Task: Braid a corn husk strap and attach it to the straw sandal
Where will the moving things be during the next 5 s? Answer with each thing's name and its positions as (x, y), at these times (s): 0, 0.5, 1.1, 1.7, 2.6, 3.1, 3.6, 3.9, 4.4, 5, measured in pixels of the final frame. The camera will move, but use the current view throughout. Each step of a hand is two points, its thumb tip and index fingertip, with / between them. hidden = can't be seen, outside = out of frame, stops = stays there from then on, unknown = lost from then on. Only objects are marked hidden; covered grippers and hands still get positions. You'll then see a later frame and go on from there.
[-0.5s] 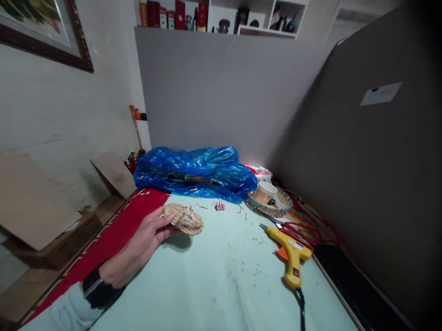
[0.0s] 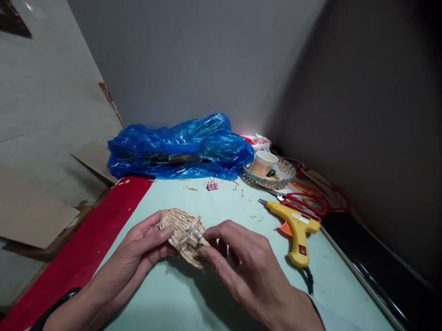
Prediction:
small woven straw sandal with pearl beads: (184, 237) (187, 238) (181, 235) (193, 222) (202, 281) (190, 295) (187, 301) (186, 299) (187, 300) (189, 290)
left hand: (178, 224)/(184, 212) (181, 225)/(180, 208) (175, 217)/(178, 205) (181, 229)/(189, 225) (192, 246)/(197, 235) (190, 255)/(203, 258) (192, 262)/(197, 275) (190, 261)/(196, 274) (190, 261)/(195, 273) (193, 250)/(194, 244)
right hand: (203, 249)/(200, 247) (206, 246)/(199, 246) (199, 259)/(195, 230) (223, 218)/(215, 220) (208, 231)/(202, 242) (199, 245)/(196, 256) (187, 269)/(196, 268) (192, 269)/(198, 268) (199, 268)/(199, 266) (203, 257)/(203, 254)

